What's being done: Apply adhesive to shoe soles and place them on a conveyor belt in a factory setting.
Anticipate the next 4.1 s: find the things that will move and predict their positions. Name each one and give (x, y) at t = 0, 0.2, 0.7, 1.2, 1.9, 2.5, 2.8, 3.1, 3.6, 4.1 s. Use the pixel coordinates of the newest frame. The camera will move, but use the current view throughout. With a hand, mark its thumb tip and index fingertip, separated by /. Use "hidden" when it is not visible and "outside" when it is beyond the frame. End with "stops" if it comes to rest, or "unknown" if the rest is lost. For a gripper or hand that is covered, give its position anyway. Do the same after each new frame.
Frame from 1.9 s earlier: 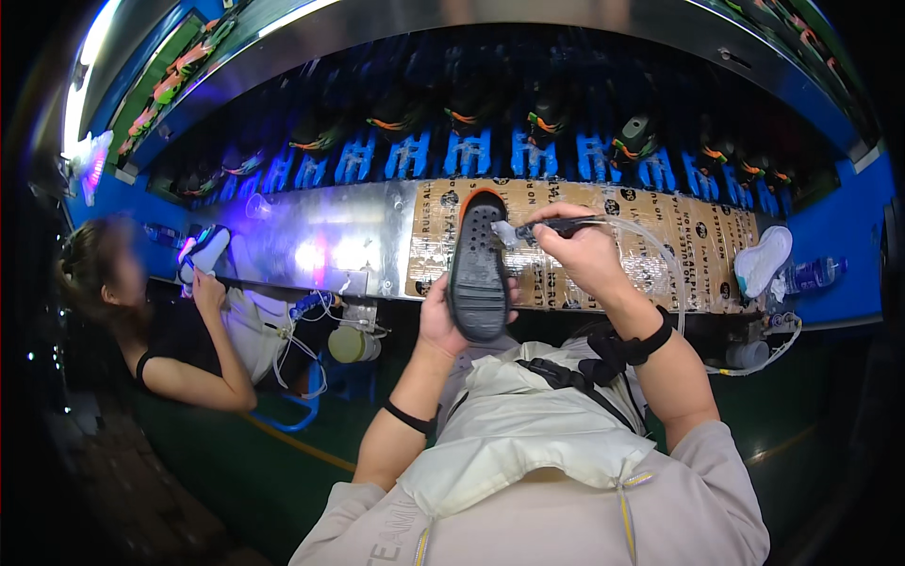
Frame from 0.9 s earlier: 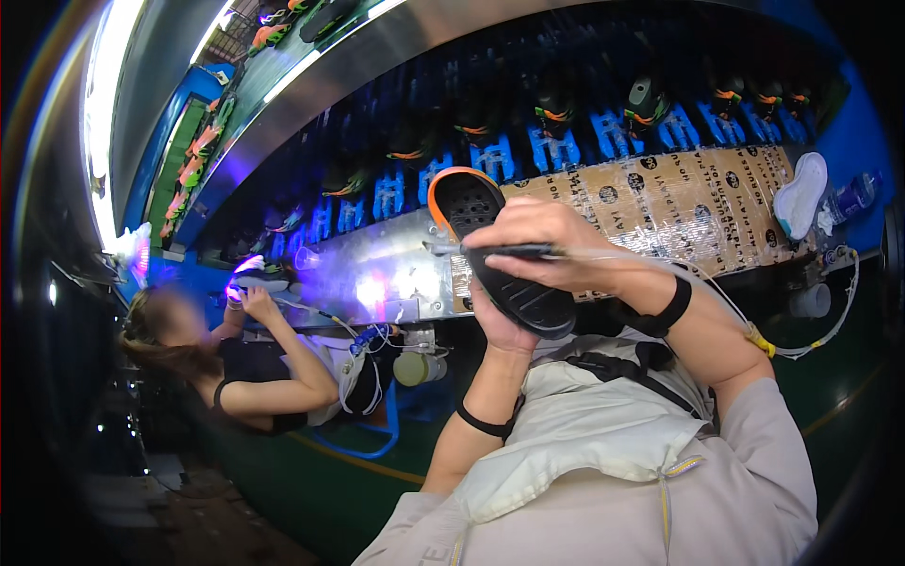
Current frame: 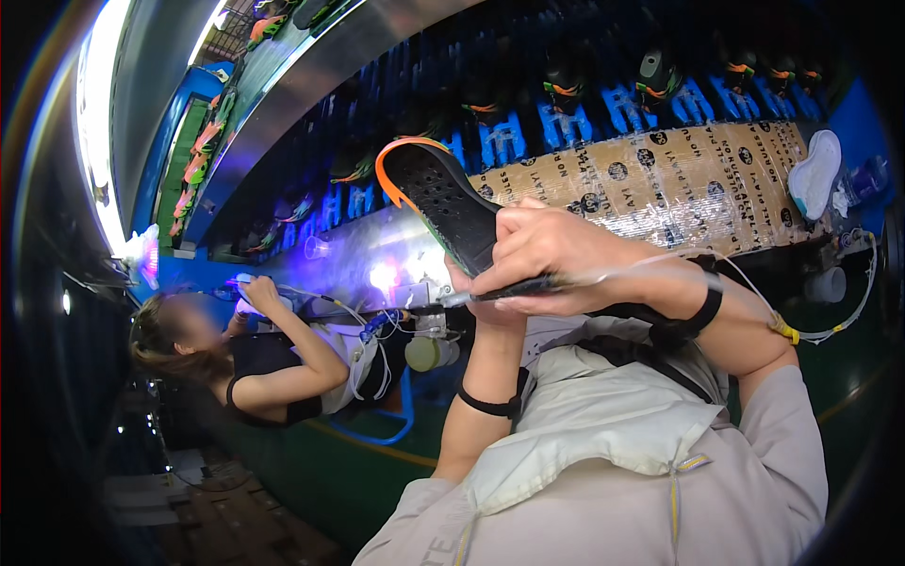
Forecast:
black shoe sole with orange and green trim: (450, 215) (443, 202) (415, 201) (454, 164) (536, 184) (522, 179) (516, 200) (520, 216) (317, 125) (234, 61)
glue brush with feed tube: (502, 290) (517, 282) (531, 278) (552, 261) (572, 287) (555, 286) (568, 161) (547, 188) (608, 178) (622, 180)
left hand: (443, 250)/(488, 207) (430, 248)/(476, 202) (392, 238)/(447, 183) (401, 187)/(482, 154) (490, 160)/(523, 167) (468, 174)/(509, 172) (466, 203)/(529, 188) (472, 229)/(524, 205) (261, 151)/(330, 90) (255, 81)/(222, 92)
right hand: (510, 284)/(477, 271) (514, 290)/(486, 280) (536, 308)/(507, 295) (566, 304)/(529, 289) (585, 295)/(550, 284) (564, 302)/(537, 285) (559, 180)/(548, 168) (549, 197)/(535, 178) (614, 188)/(605, 168) (623, 185)/(614, 176)

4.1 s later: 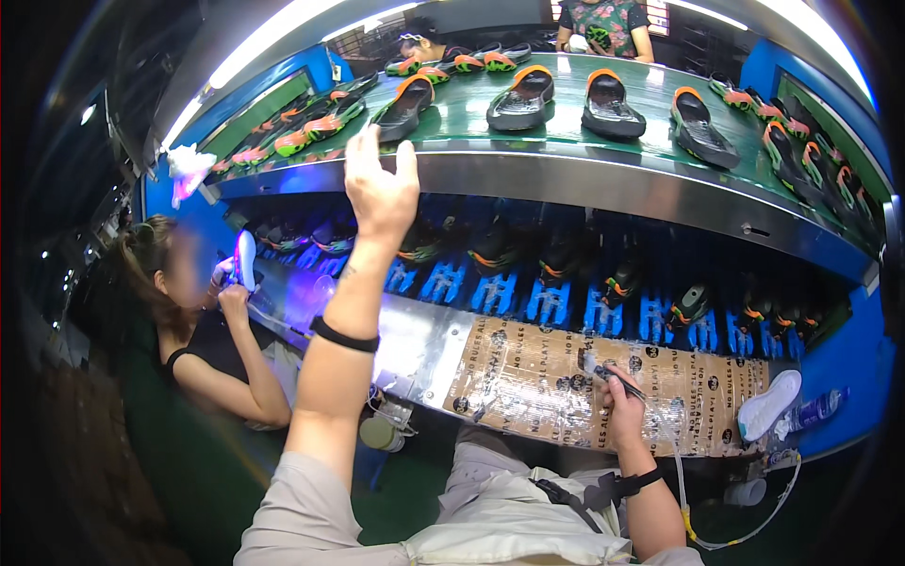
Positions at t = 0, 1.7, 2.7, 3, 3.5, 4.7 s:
glue brush with feed tube: (614, 376) (574, 371) stops
drink bottle with red and yellow label: hidden outside outside outside (649, 536) hidden
white bottle cap: hidden outside hidden hidden (655, 548) hidden
left hand: (407, 143)/(372, 123) (491, 214)/(481, 169) (507, 446)/(503, 446) (440, 477)/(442, 472) outside outside
right hand: (612, 379)/(608, 369) outside outside outside (649, 551)/(664, 553) (687, 506)/(701, 496)

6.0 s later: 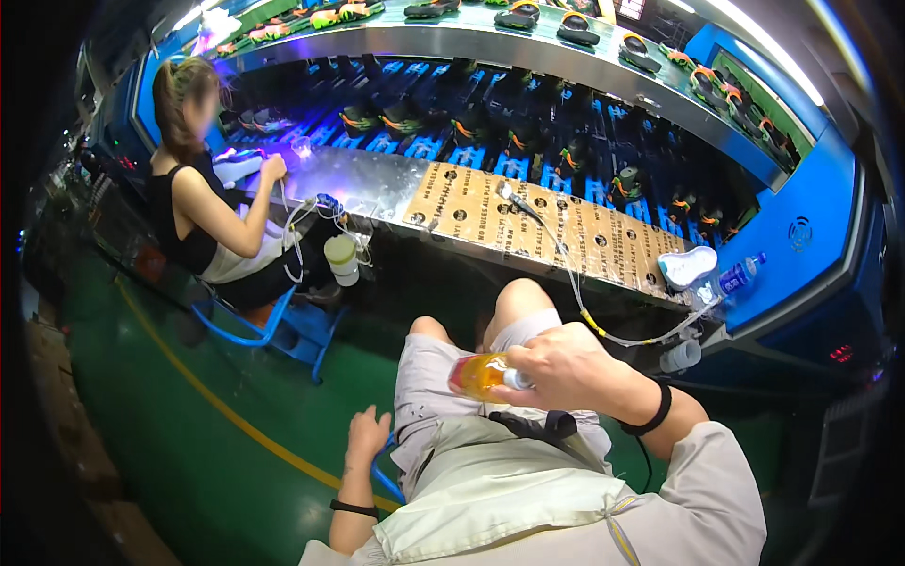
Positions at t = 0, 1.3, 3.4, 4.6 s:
drink bottle with red and yellow label: (485, 376) (433, 368) (551, 277) (240, 92)
white bottle cap: (518, 379) hidden (469, 209) (453, 222)
left hand: (388, 416)/(372, 408) (433, 380)/(427, 358) (551, 294)/(567, 240) unknown
right hand: (497, 394)/(529, 372) (431, 354)/(420, 336) (474, 192)/(458, 208) (457, 206)/(446, 223)

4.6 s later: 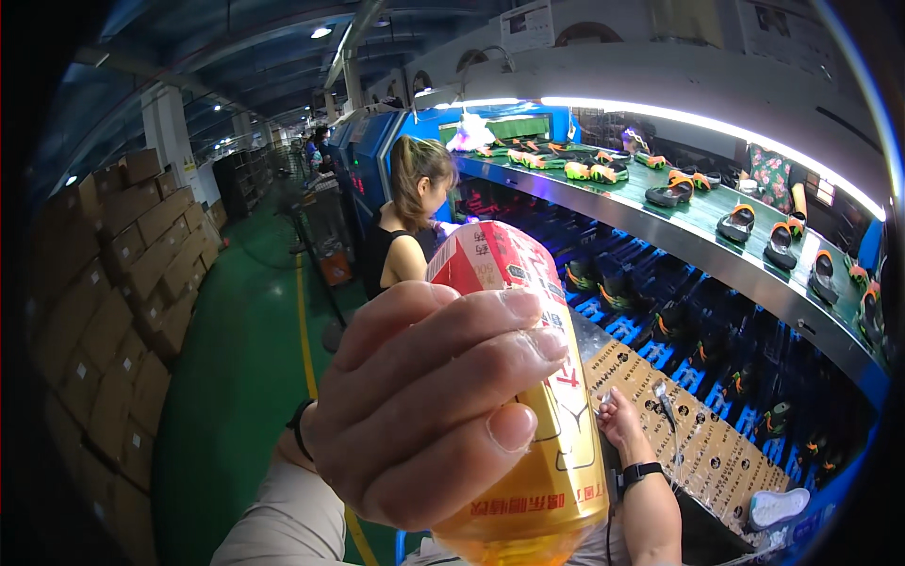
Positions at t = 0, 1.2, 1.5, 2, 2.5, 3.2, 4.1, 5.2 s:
drink bottle with red and yellow label: (516, 396) (496, 378) (482, 368) (474, 363) (501, 395) (543, 500) (516, 526) (587, 537)
white bottle cap: (605, 399) (602, 396) (600, 394) (599, 394) (599, 396) (579, 491) (552, 530) (606, 546)
left hand: (540, 432)/(531, 418) (527, 417)/(510, 408) (522, 409)/(492, 397) (511, 402)/(482, 381) (509, 413)/(496, 383) (535, 536)/(554, 500) (498, 545)/(545, 536) (576, 552)/(606, 511)
right hand: (615, 388)/(599, 398) (611, 386)/(597, 397) (610, 385)/(596, 394) (608, 386)/(594, 394) (607, 385)/(594, 395) (570, 507)/(571, 480) (550, 548)/(552, 521) (581, 556)/(611, 512)

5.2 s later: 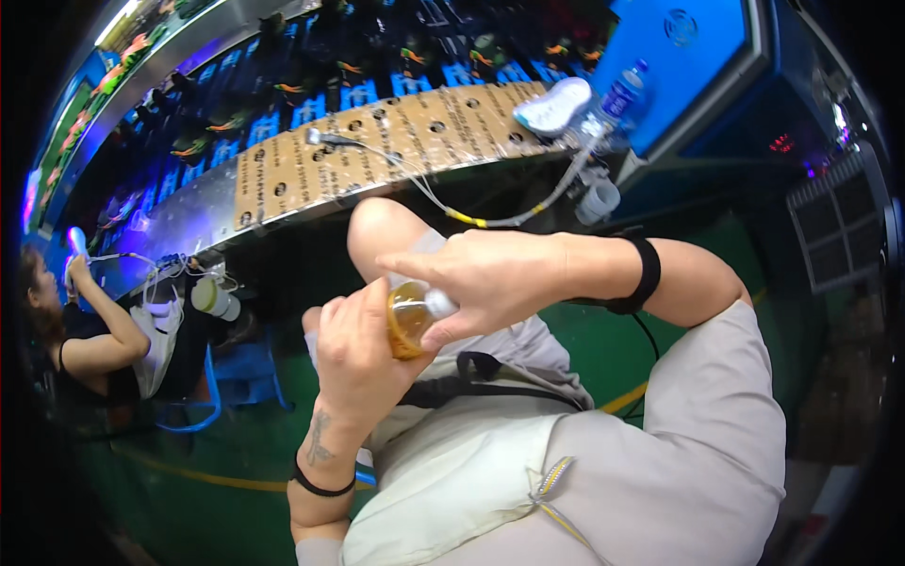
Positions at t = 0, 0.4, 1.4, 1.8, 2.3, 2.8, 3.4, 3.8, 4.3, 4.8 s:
drink bottle with red and yellow label: (413, 317) (590, 303) hidden hidden hidden hidden hidden hidden hidden hidden
white bottle cap: (440, 301) (611, 311) hidden hidden hidden hidden hidden hidden hidden hidden
left hand: (431, 331)/(388, 280) (357, 348)/(329, 309) (289, 364)/(278, 351) (336, 158)/(342, 137) unknown
right hand: (434, 339)/(396, 272) (603, 330)/(613, 304) (512, 436)/(516, 436) (722, 67)/(714, 57) unknown

